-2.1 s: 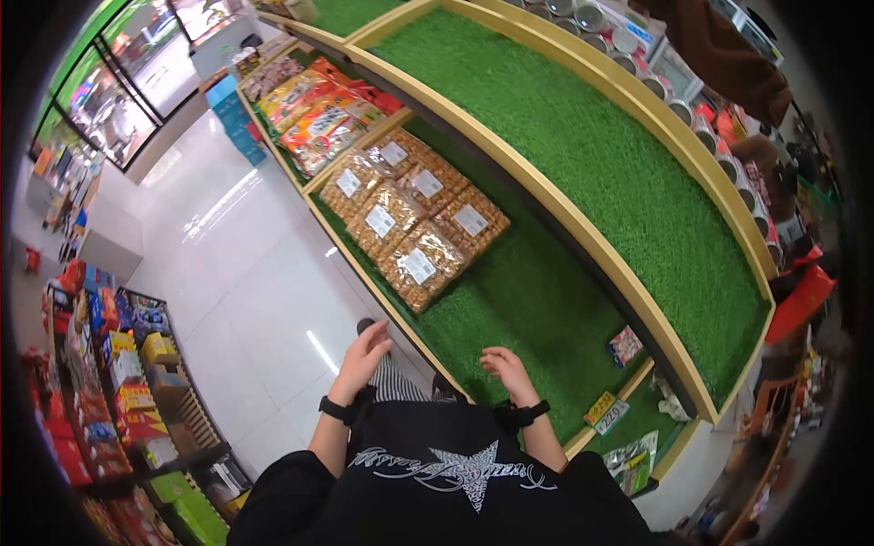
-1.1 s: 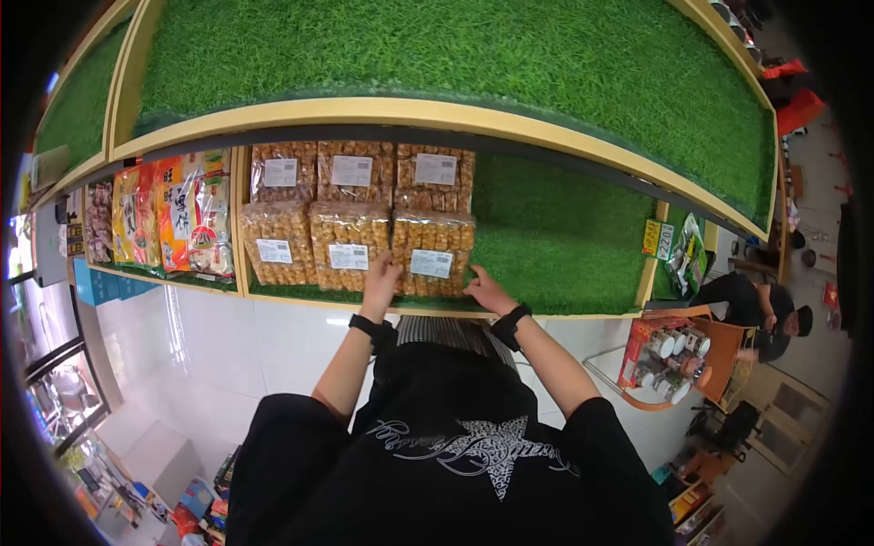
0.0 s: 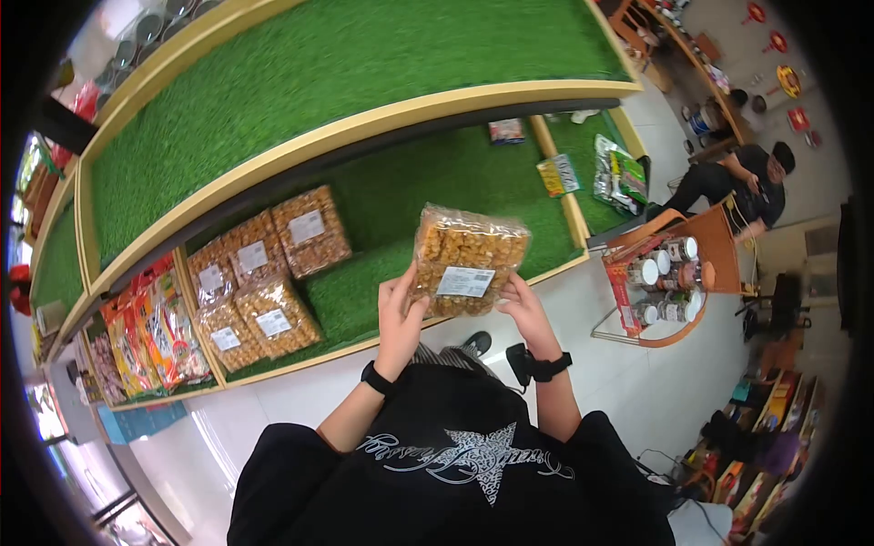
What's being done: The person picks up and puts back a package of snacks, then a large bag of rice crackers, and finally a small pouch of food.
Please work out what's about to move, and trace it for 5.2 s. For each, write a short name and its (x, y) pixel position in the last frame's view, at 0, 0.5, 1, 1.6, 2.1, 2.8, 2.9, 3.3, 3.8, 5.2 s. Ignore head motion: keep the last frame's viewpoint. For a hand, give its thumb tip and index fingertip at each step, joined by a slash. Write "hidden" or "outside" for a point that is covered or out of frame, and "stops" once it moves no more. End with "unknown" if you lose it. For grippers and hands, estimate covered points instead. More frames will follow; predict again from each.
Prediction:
clear pack of golden snacks with white label: (468, 262) (646, 306) (670, 286) (657, 202) (643, 164) (629, 124) (624, 124) (609, 120) (599, 124) (597, 134)
left hand: (424, 302)/(415, 267) (596, 333)/(602, 292) (639, 298)/(647, 256) (634, 207)/(633, 171) (636, 180)/(626, 147) (630, 126)/(609, 111) (623, 126)/(604, 112) (610, 122)/(598, 107) (609, 138)/(596, 133) (514, 485)/(489, 463)
right hand: (499, 307)/(502, 271) (639, 373)/(656, 334) (659, 350)/(671, 314) (664, 263)/(662, 235) (659, 208)/(649, 187) (640, 152)/(637, 152) (634, 147)/(632, 148) (616, 138)/(613, 138) (602, 143)/(597, 142) (550, 280)/(537, 285)

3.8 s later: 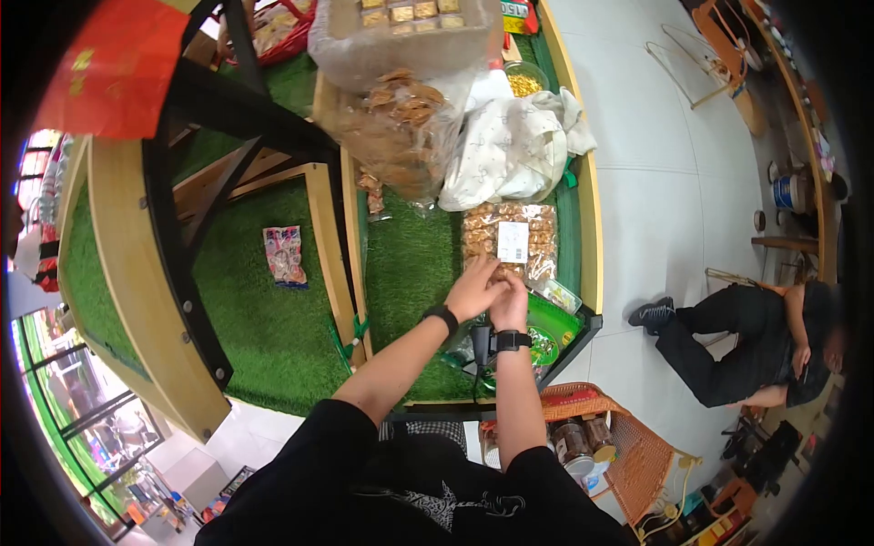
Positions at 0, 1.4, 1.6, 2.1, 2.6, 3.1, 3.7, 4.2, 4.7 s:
clear pack of golden snacks with white label: (511, 242) (498, 259) stops
clear pack of golden snacks with white label: (173, 358) (173, 358) (173, 358) (173, 358) (173, 358) (173, 358) (173, 357) (173, 356) (134, 376)
left hand: (503, 285)/(495, 258) (220, 519)/(220, 502) (225, 525)/(223, 510) (184, 504)/(184, 493) (152, 455)/(153, 446) (126, 396)/(128, 385) (161, 360)/(164, 351) (160, 363)/(165, 352) (129, 392)/(117, 374)
right hand: (508, 274)/(501, 270) (228, 463)/(228, 457) (203, 463)/(205, 459) (162, 415)/(165, 415) (156, 392)/(158, 392) (143, 386)/(145, 382) (174, 371)/(186, 358) (175, 373)/(185, 355) (141, 410)/(142, 391)

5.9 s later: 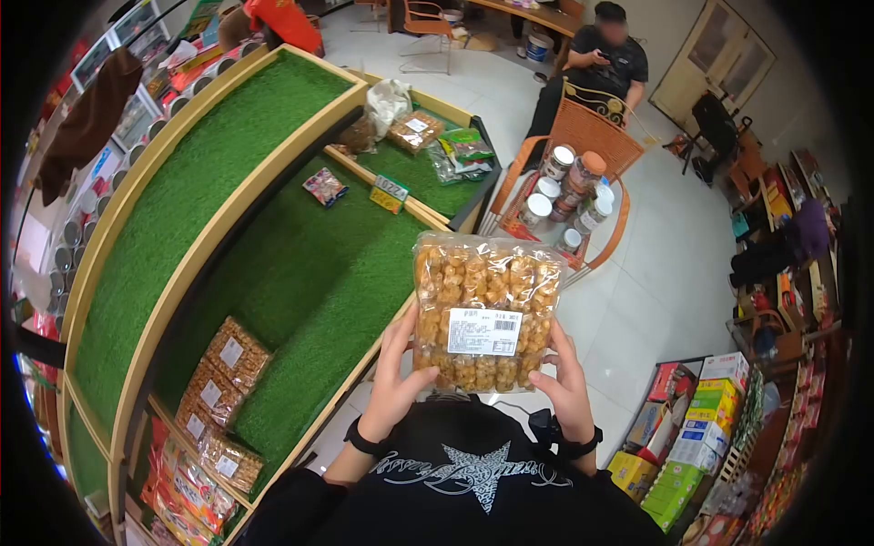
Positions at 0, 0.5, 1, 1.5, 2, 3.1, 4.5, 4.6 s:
clear pack of golden snacks with white label: (485, 313) (508, 236) (447, 170) (414, 141) (439, 111) (386, 146) (384, 153) (384, 153)
left hand: (434, 372)/(414, 305) (464, 282)/(450, 218) (415, 212)/(394, 165) (406, 173)/(372, 147) (445, 121)/(410, 110) (390, 141)/(381, 138) (423, 138)/(408, 139) (422, 148)/(405, 150)
right hand: (531, 376)/(551, 316) (547, 296)/(567, 249) (492, 202)/(503, 169) (457, 148)/(453, 125) (470, 112)/(465, 110) (405, 147)/(403, 161) (410, 157)/(407, 166) (415, 160)/(412, 168)

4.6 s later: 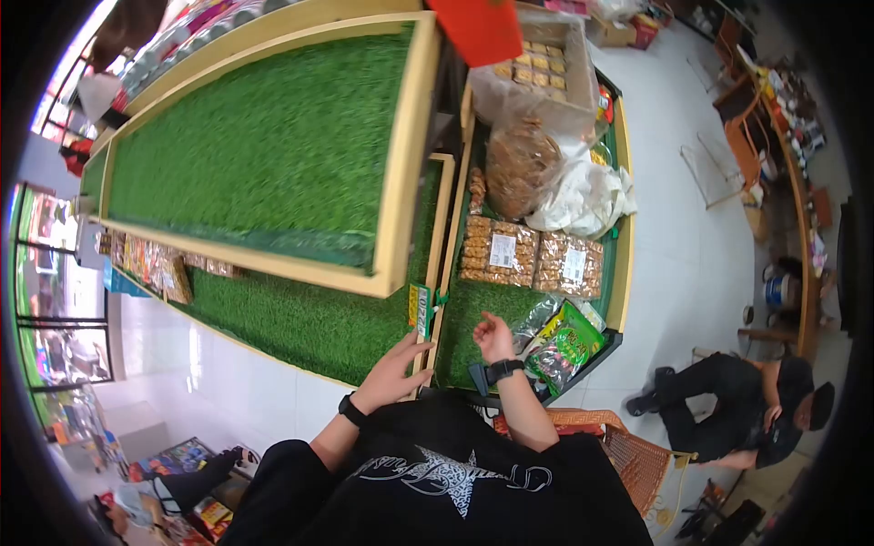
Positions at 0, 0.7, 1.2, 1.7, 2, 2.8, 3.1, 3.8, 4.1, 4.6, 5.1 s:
left hand: (430, 374)/(431, 343) (247, 439)/(229, 414) (228, 480)/(215, 470) (201, 460)/(192, 456) (162, 422)/(154, 418) (135, 379)/(129, 372) (129, 374)/(124, 365) (130, 327)/(127, 312) (132, 310)/(132, 295) (166, 284)/(173, 280) (160, 283)/(168, 269)
right hand: (491, 314)/(482, 312) (318, 410)/(318, 403) (233, 428)/(234, 423) (194, 390)/(197, 388) (166, 347)/(169, 345) (146, 332)/(148, 331) (143, 336)/(145, 335) (151, 315)/(155, 313) (158, 308)/(162, 306) (179, 293)/(193, 286) (171, 289)/(186, 279)

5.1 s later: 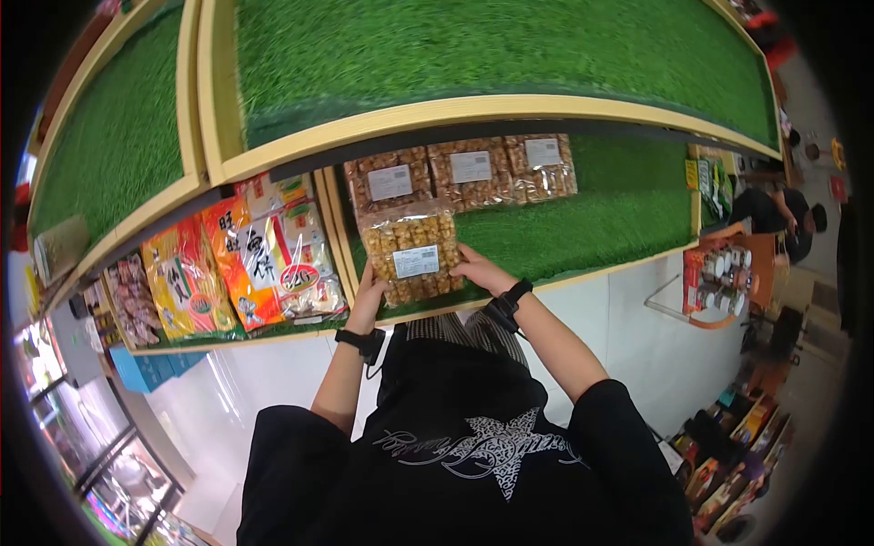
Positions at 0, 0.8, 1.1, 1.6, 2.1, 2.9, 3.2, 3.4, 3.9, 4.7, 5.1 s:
clear pack of golden snacks with white label: (412, 253) (668, 361) (683, 392) (707, 370) (751, 311) (764, 282) (767, 281) (764, 271) (772, 233) (734, 191) (700, 178)
left hand: (388, 285)/(378, 254) (650, 370)/(665, 332) (671, 393)/(684, 363) (703, 362)/(713, 340) (750, 298)/(757, 279) (759, 285)/(763, 261) (763, 289)/(765, 263) (761, 283)/(760, 257) (770, 249)/(768, 222) (742, 195)/(729, 186) (704, 181)/(683, 182)
right hand: (451, 272)/(454, 243) (656, 412)/(669, 383) (669, 434)/(682, 412) (692, 410)/(701, 395) (740, 349)/(743, 340) (762, 314)/(764, 300) (765, 311)/(767, 294) (766, 299)/(767, 280) (774, 259)/(773, 241) (741, 203)/(733, 193) (715, 183)/(704, 179)

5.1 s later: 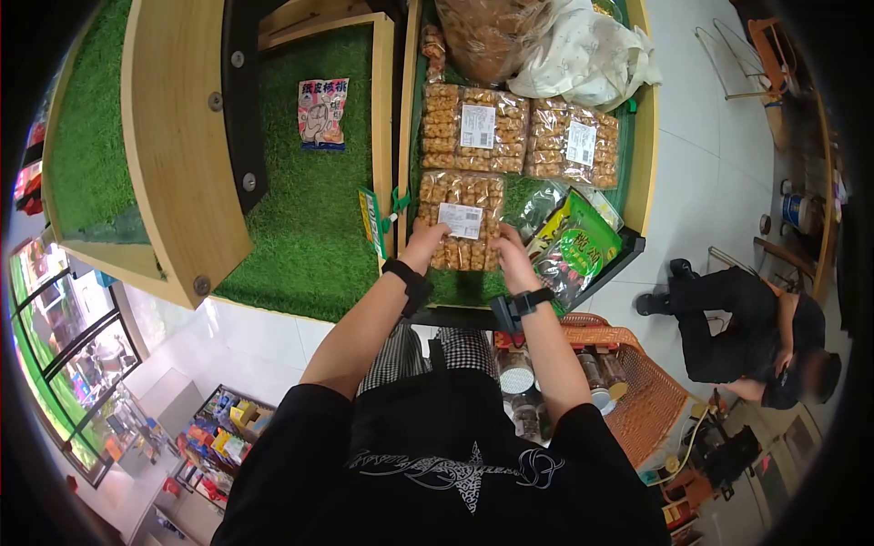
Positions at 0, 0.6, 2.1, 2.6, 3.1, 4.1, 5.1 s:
left hand: (451, 230)/(418, 220) (366, 309)/(376, 279) (180, 437)/(180, 424) (176, 408)/(176, 401) (148, 397)/(146, 389) (108, 328)/(107, 317) (109, 276)/(114, 265)
right hand: (493, 241)/(502, 224) (479, 274)/(485, 248) (173, 356)/(176, 350) (149, 359)/(152, 356) (130, 346)/(135, 344) (110, 299)/(116, 295) (116, 265)/(121, 261)

